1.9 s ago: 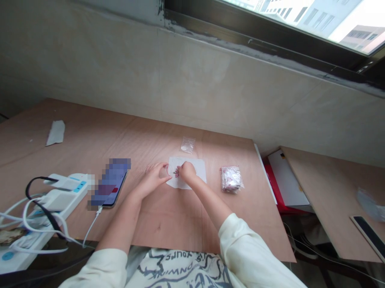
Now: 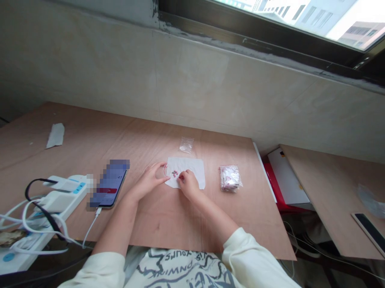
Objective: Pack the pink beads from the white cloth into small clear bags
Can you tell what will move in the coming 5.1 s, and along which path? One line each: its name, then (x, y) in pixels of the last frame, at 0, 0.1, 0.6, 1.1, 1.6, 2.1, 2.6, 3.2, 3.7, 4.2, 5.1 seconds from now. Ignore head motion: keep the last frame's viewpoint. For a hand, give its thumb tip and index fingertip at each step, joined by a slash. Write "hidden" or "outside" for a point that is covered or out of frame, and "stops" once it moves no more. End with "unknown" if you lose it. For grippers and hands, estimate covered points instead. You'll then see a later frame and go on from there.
small clear zip bag: (160, 172) (160, 171) (167, 172) (169, 175) (174, 178) (175, 175) (174, 176) (177, 180) (181, 178) (179, 181) (231, 174)
left hand: (170, 176)/(169, 163) (170, 176)/(169, 163) (176, 176)/(174, 165) (177, 170)/(173, 160) (174, 169)/(176, 169) (173, 166)/(174, 166) (173, 167)/(172, 168) (178, 172)/(179, 174) (181, 171)/(180, 173) (177, 172)/(177, 176) (162, 177)/(162, 177)
right hand: (179, 179)/(178, 180) (180, 179)/(178, 180) (174, 170)/(173, 170) (174, 175)/(175, 174) (182, 170)/(184, 166) (183, 166)/(186, 168) (180, 169)/(181, 170) (179, 171)/(183, 173) (181, 171)/(185, 172) (182, 172)/(185, 175) (241, 172)/(238, 173)

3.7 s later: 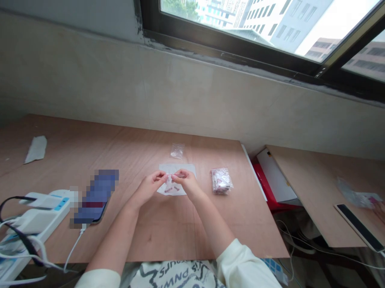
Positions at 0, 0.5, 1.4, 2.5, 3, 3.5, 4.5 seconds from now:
small clear zip bag: (171, 185) (168, 188) (220, 177) stops
small clear zip bag: (177, 150) (177, 150) (177, 150) (177, 150) (177, 149) (171, 171) (167, 184)
left hand: (170, 177)/(169, 179) (166, 179)/(166, 182) (152, 185)/(153, 185) (152, 186)/(152, 186) (150, 186)/(153, 187) (157, 179)/(159, 176) (170, 189)/(167, 192)
right hand: (170, 177)/(175, 178) (171, 178)/(175, 181) (230, 174)/(228, 175) (223, 178)/(224, 176) (176, 157)/(175, 156) (181, 169)/(179, 172) (169, 185)/(171, 188)

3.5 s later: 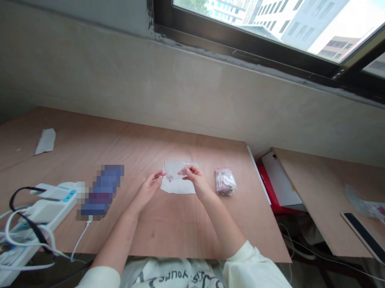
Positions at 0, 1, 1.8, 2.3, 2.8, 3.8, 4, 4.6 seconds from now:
small clear zip bag: (176, 170) (172, 182) (174, 185) (171, 179) (171, 186) (158, 180) (161, 179) (158, 181)
left hand: (162, 177)/(164, 173) (175, 187)/(172, 190) (171, 189)/(173, 190) (164, 183)/(165, 181) (162, 189)/(177, 181) (163, 187)/(163, 175) (164, 186)/(165, 174) (162, 188)/(162, 176)
right hand: (187, 168)/(185, 170) (174, 183)/(176, 187) (175, 186)/(175, 189) (178, 184)/(182, 189) (176, 190)/(182, 194) (174, 179)/(173, 178) (171, 176)/(171, 177) (171, 179)/(169, 180)

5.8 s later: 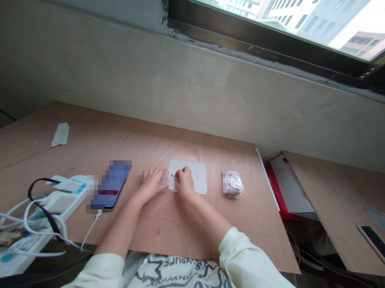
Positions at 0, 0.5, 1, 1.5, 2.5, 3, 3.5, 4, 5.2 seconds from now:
small clear zip bag: (164, 178) (163, 178) (163, 177) (164, 177) (184, 182) (183, 179) (186, 186) (189, 182) (233, 179)
pink beads: (174, 176) (169, 173) (169, 173) (179, 174) (184, 189) (183, 185) (186, 193) (190, 189) hidden
left hand: (167, 184)/(168, 174) (166, 183)/(167, 173) (165, 181)/(166, 173) (169, 183)/(168, 172) (179, 175)/(179, 176) (182, 173)/(181, 176) (186, 180)/(185, 185) (182, 179)/(181, 184) (166, 182)/(167, 182)
right hand: (178, 177)/(175, 176) (171, 176)/(169, 174) (168, 173)/(168, 174) (179, 174)/(177, 176) (193, 176)/(194, 177) (191, 175)/(192, 176) (188, 178)/(193, 183) (194, 176)/(200, 182) (241, 178)/(239, 179)

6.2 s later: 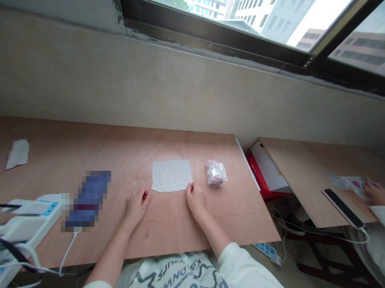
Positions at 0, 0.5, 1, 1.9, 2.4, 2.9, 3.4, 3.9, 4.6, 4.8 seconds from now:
small clear zip bag: (217, 170) (217, 170) (217, 170) (217, 170) (217, 170) (214, 167) (214, 168) (177, 184) (167, 189) (167, 187)
pink beads: hidden hidden hidden hidden hidden hidden (217, 172) (173, 192) hidden hidden
left hand: (150, 193)/(148, 197) (150, 193)/(148, 197) (150, 193)/(148, 198) (149, 193)/(147, 198) (150, 193)/(148, 198) (151, 192)/(148, 196) (157, 186)/(158, 184) (163, 191)/(163, 193) (169, 192)/(167, 198) (168, 189)/(164, 197)
right hand: (190, 184)/(188, 191) (189, 185)/(188, 192) (189, 186)/(188, 192) (189, 186)/(189, 192) (189, 186)/(189, 192) (209, 175)/(213, 168) (220, 173)/(213, 171) (183, 183)/(186, 180) (168, 190)/(167, 195) (168, 190)/(167, 195)

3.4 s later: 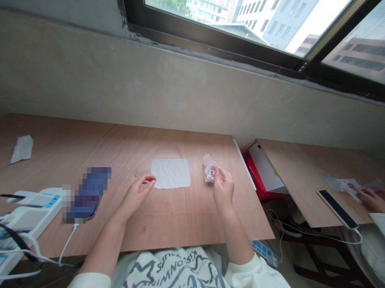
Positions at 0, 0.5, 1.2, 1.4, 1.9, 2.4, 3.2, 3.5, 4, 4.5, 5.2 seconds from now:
small clear zip bag: (211, 166) (174, 180) (165, 185) (165, 182) (165, 180) (163, 180) (158, 177) (157, 175) (159, 172) (161, 171) (172, 166)
pink beads: (212, 168) (170, 185) hidden hidden hidden (158, 182) (156, 177) (156, 175) (168, 169) stops
left hand: (155, 181)/(156, 179) (161, 185)/(161, 187) (167, 186)/(165, 192) (166, 184)/(162, 191) (162, 183)/(156, 189) (152, 173)/(156, 176) (149, 177)/(147, 176) (149, 174)/(147, 175) (151, 171)/(149, 172) (154, 172)/(151, 178) (149, 174)/(147, 168)
right hand: (216, 170)/(209, 168) (181, 179)/(184, 177) (166, 185)/(165, 189) (166, 184)/(164, 190) (162, 183)/(161, 181) (163, 174)/(162, 173) (167, 176)/(168, 179) (168, 176)/(168, 179) (168, 175)/(168, 179) (168, 174)/(169, 177) (175, 167)/(172, 167)

